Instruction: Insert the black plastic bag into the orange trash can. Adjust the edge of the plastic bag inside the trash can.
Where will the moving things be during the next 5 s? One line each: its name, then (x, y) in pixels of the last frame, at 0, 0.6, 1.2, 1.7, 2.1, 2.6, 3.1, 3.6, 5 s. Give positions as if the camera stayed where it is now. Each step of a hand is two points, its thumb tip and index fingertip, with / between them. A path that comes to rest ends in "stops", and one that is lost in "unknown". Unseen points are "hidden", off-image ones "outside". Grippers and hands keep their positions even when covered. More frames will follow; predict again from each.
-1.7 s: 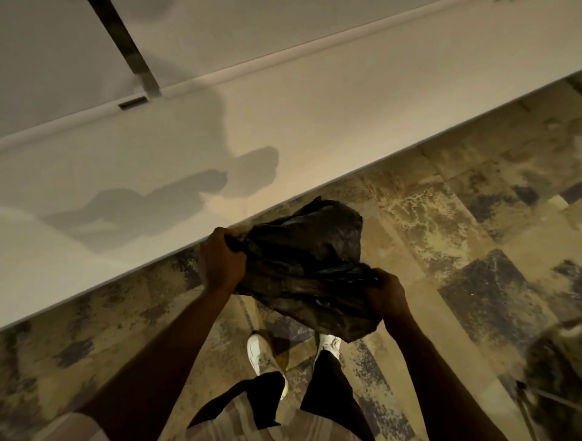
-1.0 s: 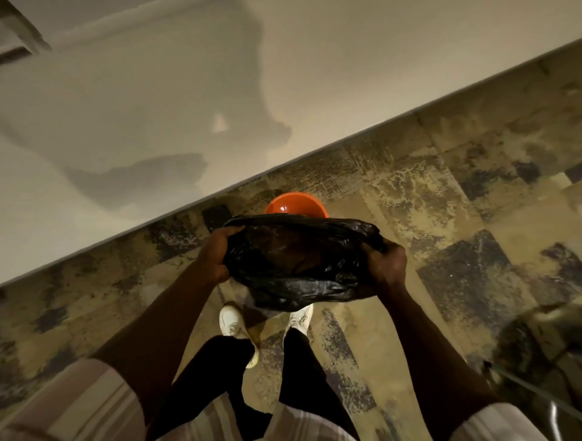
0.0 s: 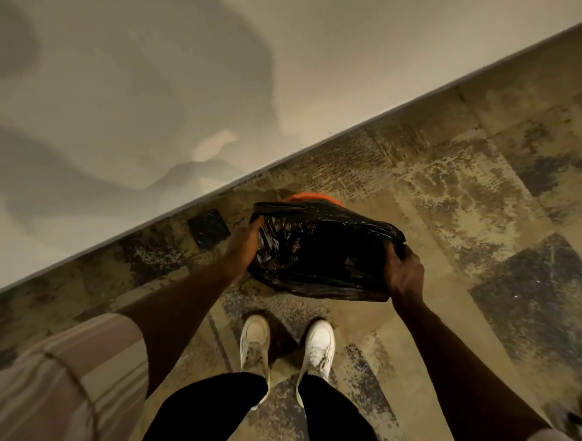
black plastic trash bag: (325, 251) (313, 266) (310, 266) (312, 262) (311, 256) (312, 246) (311, 243) (309, 246) (311, 238)
left hand: (260, 216)/(270, 230) (266, 239)/(263, 256) (253, 240)/(260, 249) (255, 249)/(256, 258) (259, 235)/(261, 253) (261, 218)/(260, 223) (268, 219)/(264, 217) (262, 234)/(268, 232) (286, 198)/(285, 199)
right hand: (387, 237)/(386, 246) (360, 263)/(363, 267) (356, 265)/(352, 264) (362, 260)/(358, 263) (361, 247)/(355, 251) (359, 231)/(357, 233) (354, 217)/(355, 214) (353, 218)/(348, 215) (346, 205)/(345, 208)

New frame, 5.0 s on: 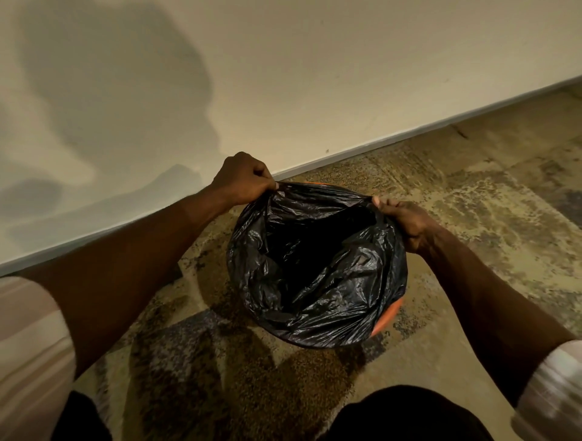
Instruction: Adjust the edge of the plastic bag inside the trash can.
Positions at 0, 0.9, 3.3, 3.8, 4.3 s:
left hand: (276, 188)/(273, 189) (281, 184)/(251, 178) (281, 351)/(288, 347) (274, 348)/(284, 349) (243, 264)/(249, 279)
right hand: (370, 205)/(368, 211) (407, 244)/(401, 239) (395, 322)/(387, 336) (396, 307)/(381, 310) (384, 304)/(371, 301)

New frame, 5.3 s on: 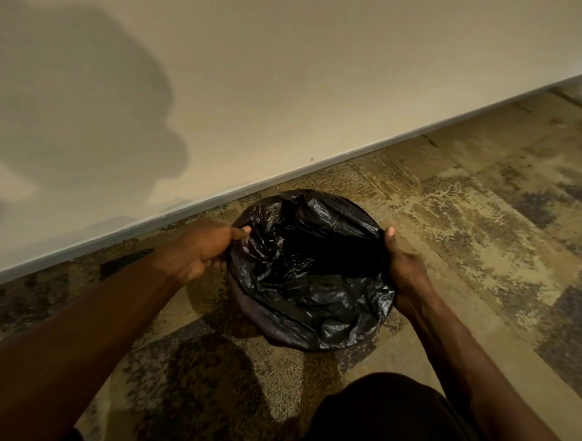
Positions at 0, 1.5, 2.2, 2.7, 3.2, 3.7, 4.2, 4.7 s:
black plastic trash bag: (311, 269) (304, 284) (301, 287) (289, 294) (290, 296) (286, 297) (272, 280) (271, 279)
left hand: (253, 231)/(247, 242) (263, 194)/(249, 206) (273, 198)/(267, 205) (230, 220)/(223, 229) (262, 209)/(259, 206) (246, 207)/(229, 228) (225, 216)/(212, 232) (218, 217)/(197, 241)
right hand: (387, 227)/(371, 255) (327, 200)/(331, 215) (336, 169)/(332, 190) (324, 217)/(328, 219) (337, 219)/(343, 230) (343, 232)/(354, 241) (322, 226)/(336, 216) (319, 311)/(300, 279)

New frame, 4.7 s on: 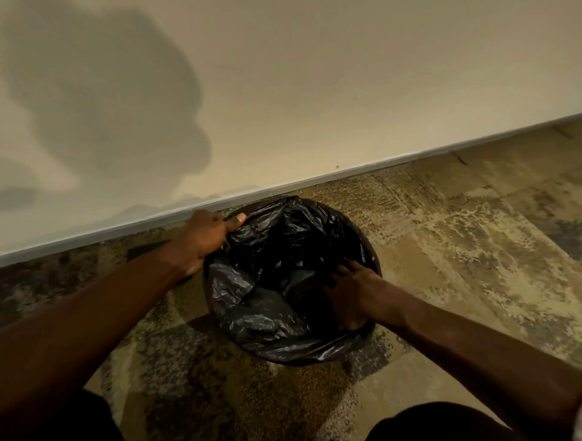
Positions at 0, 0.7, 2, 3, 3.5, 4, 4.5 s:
left hand: (246, 213)/(225, 235) (247, 214)/(222, 232) (247, 234)/(246, 246) (244, 308)/(242, 298) (247, 272)/(243, 287) (237, 285)/(233, 296) (236, 288)/(235, 295)
right hand: (336, 317)/(318, 283) (228, 334)/(236, 315) (373, 281)/(359, 277) (359, 321)/(348, 305) (273, 272)/(279, 264) (251, 309)/(237, 309) (255, 293)/(267, 306)

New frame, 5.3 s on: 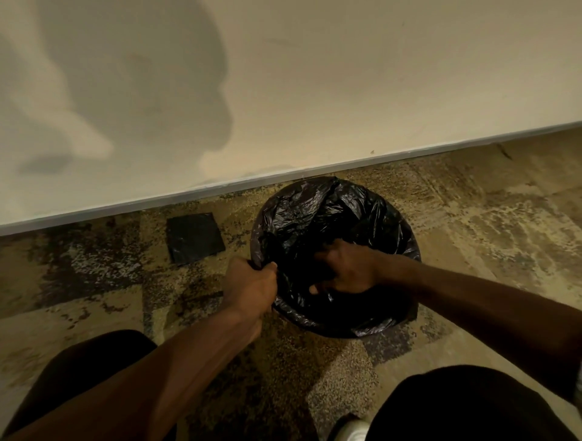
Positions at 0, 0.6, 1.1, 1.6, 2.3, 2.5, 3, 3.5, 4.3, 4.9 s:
left hand: (272, 258)/(266, 264) (270, 260)/(265, 266) (269, 257)/(259, 260) (270, 255)/(261, 257) (270, 257)/(260, 259) (271, 256)/(263, 261) (272, 258)/(261, 263) (270, 258)/(263, 263) (288, 237)/(259, 263) (281, 214)/(261, 218)
right hand: (310, 288)/(313, 262) (352, 285)/(351, 279) (298, 243)/(303, 232) (313, 228)/(313, 229) (333, 203)/(334, 215) (354, 200)/(353, 224) (351, 246)/(347, 245) (341, 284)/(348, 287) (379, 232)/(382, 226) (415, 273)/(427, 282)

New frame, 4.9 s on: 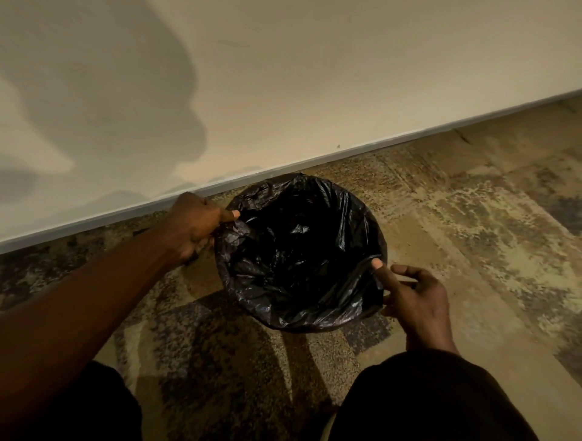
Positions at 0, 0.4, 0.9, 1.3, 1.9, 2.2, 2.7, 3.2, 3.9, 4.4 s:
black plastic trash bag: (301, 252) (300, 250) (301, 251) (302, 252) (297, 247) (278, 204) (242, 168) (235, 166) (248, 165) (249, 166)
orange trash can: (301, 255) (301, 255) (301, 255) (302, 254) (297, 249) (274, 222) (244, 191) (238, 189) (249, 191) (250, 191)
left hand: (243, 214)/(225, 221) (235, 224)/(236, 225) (258, 202)/(233, 214) (248, 236)/(238, 196) (227, 220)/(218, 217) (210, 195)/(200, 194) (179, 172)/(171, 173) (174, 169)/(162, 175) (195, 172)/(177, 173) (196, 168)/(176, 177)
right hand: (378, 259)/(392, 266) (360, 276)/(358, 267) (388, 248)/(376, 268) (349, 275)/(387, 255) (366, 260)/(367, 251) (348, 204)/(346, 199) (303, 152)/(305, 152) (290, 147)/(291, 143) (300, 148)/(299, 143) (292, 139)/(305, 136)

